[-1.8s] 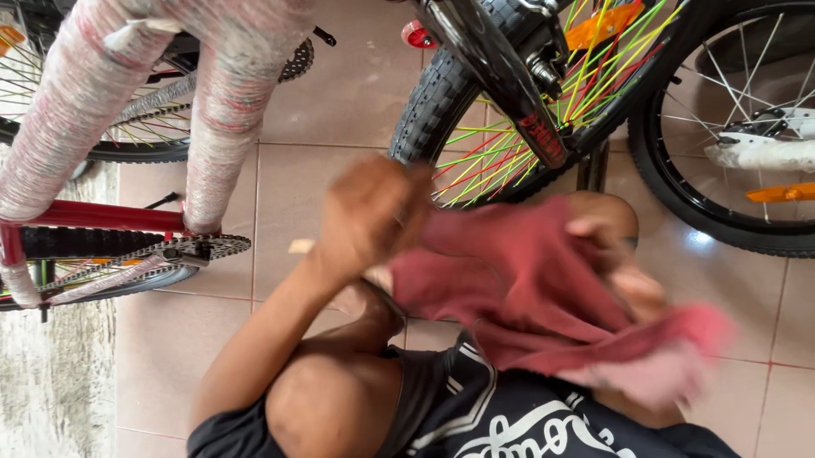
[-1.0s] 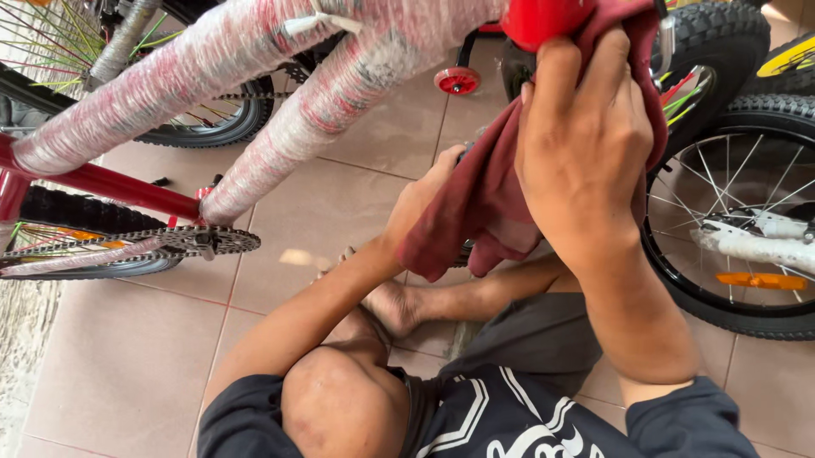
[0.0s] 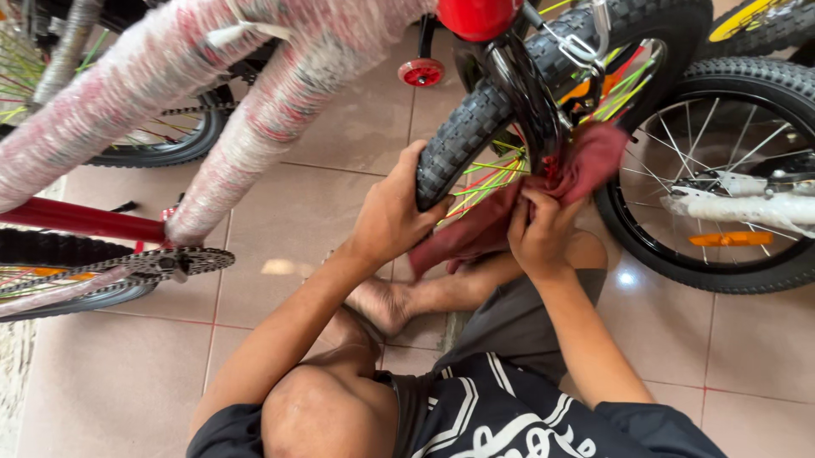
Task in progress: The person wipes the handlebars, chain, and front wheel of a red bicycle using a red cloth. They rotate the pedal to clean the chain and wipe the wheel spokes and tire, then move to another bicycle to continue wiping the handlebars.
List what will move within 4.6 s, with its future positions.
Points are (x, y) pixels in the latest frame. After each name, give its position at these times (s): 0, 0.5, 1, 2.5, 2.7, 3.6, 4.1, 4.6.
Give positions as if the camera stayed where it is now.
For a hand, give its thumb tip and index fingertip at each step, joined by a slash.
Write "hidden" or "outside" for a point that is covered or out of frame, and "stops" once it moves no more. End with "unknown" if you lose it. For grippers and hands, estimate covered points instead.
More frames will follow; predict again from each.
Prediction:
red cloth: (535, 193) (517, 203) (524, 224) (510, 191) (560, 198) (618, 232) (551, 142) (551, 125)
bicycle front wheel with neon spokes: (554, 127) (546, 138) (525, 161) (471, 171) (482, 166) (512, 168) (491, 160) (491, 160)
left hand: (456, 199)/(431, 139) (448, 201)/(422, 137) (447, 206)/(422, 136) (376, 273)/(358, 251) (385, 271)/(363, 245) (401, 214)/(383, 167) (382, 253)/(353, 196) (387, 247)/(365, 208)
right hand: (523, 198)/(531, 190) (512, 172)/(550, 162) (523, 188)/(555, 164) (561, 117)/(580, 105) (563, 173)/(558, 162) (642, 206)/(619, 197) (485, 141)/(495, 109) (566, 67)/(578, 64)

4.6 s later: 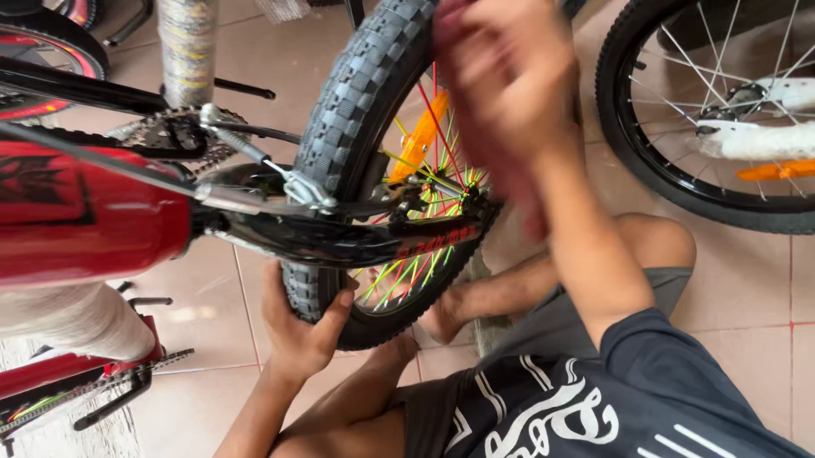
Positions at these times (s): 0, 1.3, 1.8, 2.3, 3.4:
red cloth: (484, 102) (516, 175) (535, 179) (448, 322) (390, 333)
bicycle front wheel with neon spokes: (414, 178) (414, 185) (400, 216) (384, 229) (403, 187)
left hand: (344, 289)/(310, 256) (345, 284)/(305, 239) (363, 288)/(311, 240) (359, 284)/(302, 234) (342, 335)/(332, 306)
right hand: (478, 28)/(495, 16) (520, 104)/(525, 98) (517, 160)/(521, 147) (421, 335)/(410, 315) (395, 332)/(399, 311)

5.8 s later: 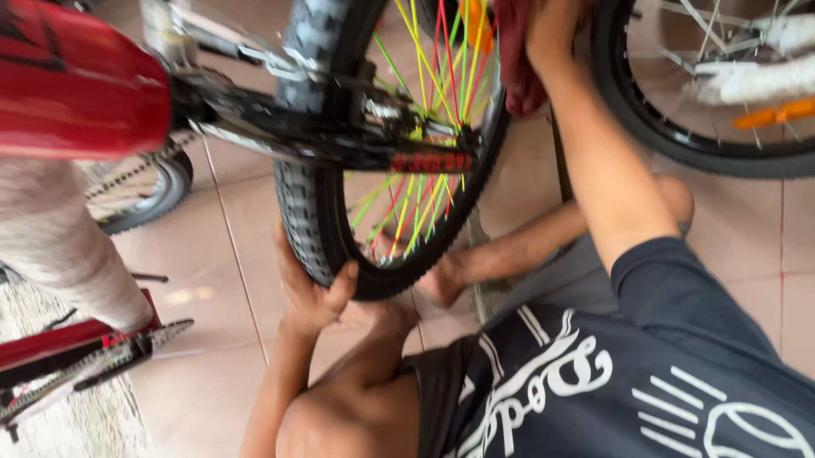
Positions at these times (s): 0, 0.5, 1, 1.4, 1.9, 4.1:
red cloth: hidden hidden hidden (505, 90) (539, 145) (513, 101)
bicycle front wheel with neon spokes: (401, 127) (402, 125) (396, 140) (407, 147) (419, 148) (391, 147)
left hand: (353, 264)/(287, 208) (363, 271)/(297, 216) (376, 273)/(315, 222) (389, 284)/(349, 221) (420, 295)/(412, 264) (353, 253)/(295, 194)

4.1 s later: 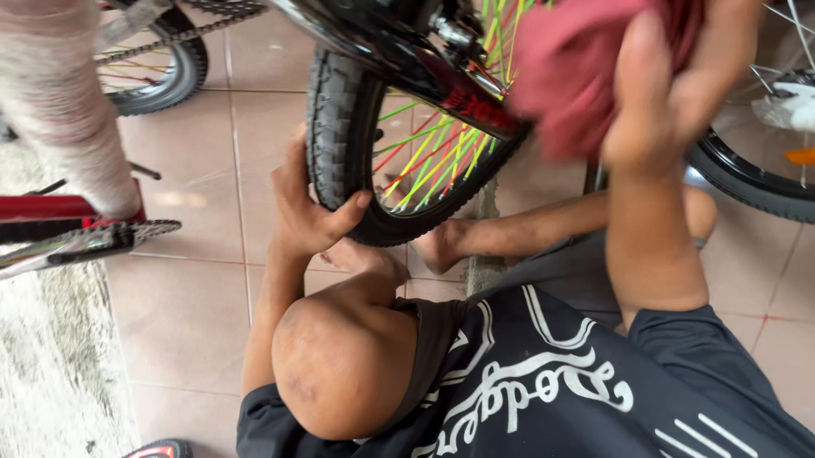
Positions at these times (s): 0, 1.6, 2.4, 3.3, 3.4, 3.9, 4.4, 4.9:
red cloth: (586, 70) hidden (382, 182) (410, 174) (420, 187) (597, 217) (388, 25) (386, 30)
bicycle front wheel with neon spokes: (439, 89) (525, 129) (518, 130) (505, 124) (500, 124) (460, 119) (483, 141) (475, 131)
left hand: (372, 191)/(326, 114) (307, 124)/(290, 79) (343, 77)/(284, 28) (328, 80)/(286, 40) (333, 90)/(276, 43) (303, 108)/(240, 82) (293, 108)/(272, 87) (298, 107)/(254, 80)

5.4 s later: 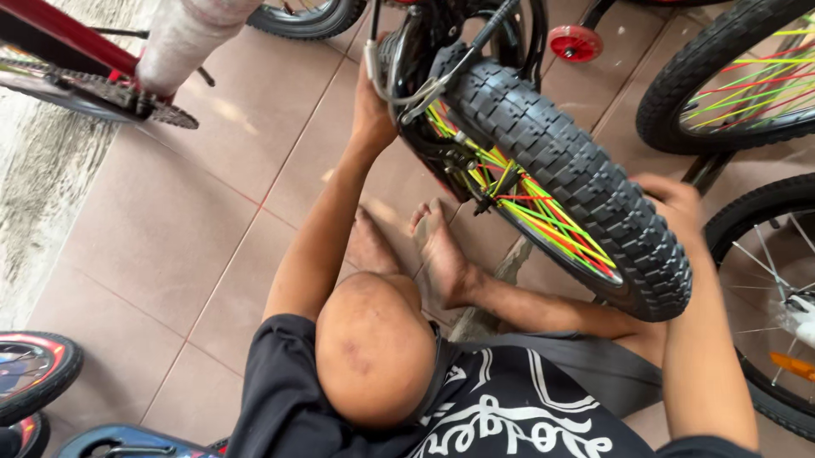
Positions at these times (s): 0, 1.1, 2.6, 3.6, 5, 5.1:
red cloth: hidden (528, 260) (499, 47) (502, 95) (519, 144) (519, 133)
bicycle front wheel with neon spokes: (541, 184) (442, 199) (469, 214) (444, 221) (470, 216) (473, 208)
left hand: (420, 82)/(388, 32) (364, 87)/(374, 74) (363, 105)/(397, 74) (333, 117)/(372, 101) (377, 112)/(383, 103) (379, 109)/(387, 102)
right hand: (622, 207)/(621, 203) (560, 312)/(551, 280) (601, 66)/(495, 60) (525, 126)/(489, 81) (538, 132)/(515, 129) (551, 123)/(525, 122)

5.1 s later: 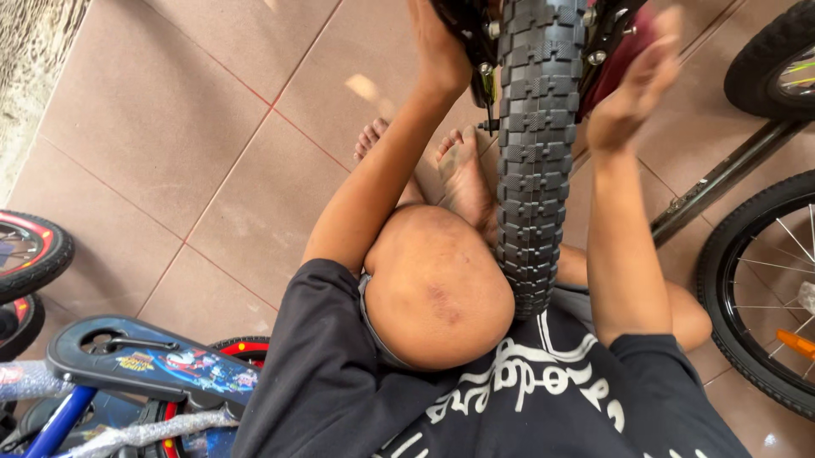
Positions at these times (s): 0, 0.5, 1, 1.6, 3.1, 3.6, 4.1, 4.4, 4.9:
red cloth: (621, 57) (610, 72) outside (605, 96) (569, 178) (570, 172) (570, 170) (569, 183) (568, 181)
bicycle front wheel with neon spokes: (537, 140) (544, 125) (519, 140) (497, 140) (462, 147) (465, 141) (469, 145) (467, 145) (475, 144)
left hand: (458, 1)/outside outside outside (411, 22)/outside (420, 42)/outside (426, 45)/(417, 1) (435, 55)/(427, 11) (436, 50)/(429, 8) (437, 45)/(430, 7)
right hand: (669, 49)/(630, 44) (621, 80)/(602, 49) (673, 40)/outside (658, 112)/(612, 122) (530, 246)/(525, 223) (525, 225)/(529, 222) (531, 196)/(537, 191) (529, 249)/(530, 241) (523, 258)/(524, 252)

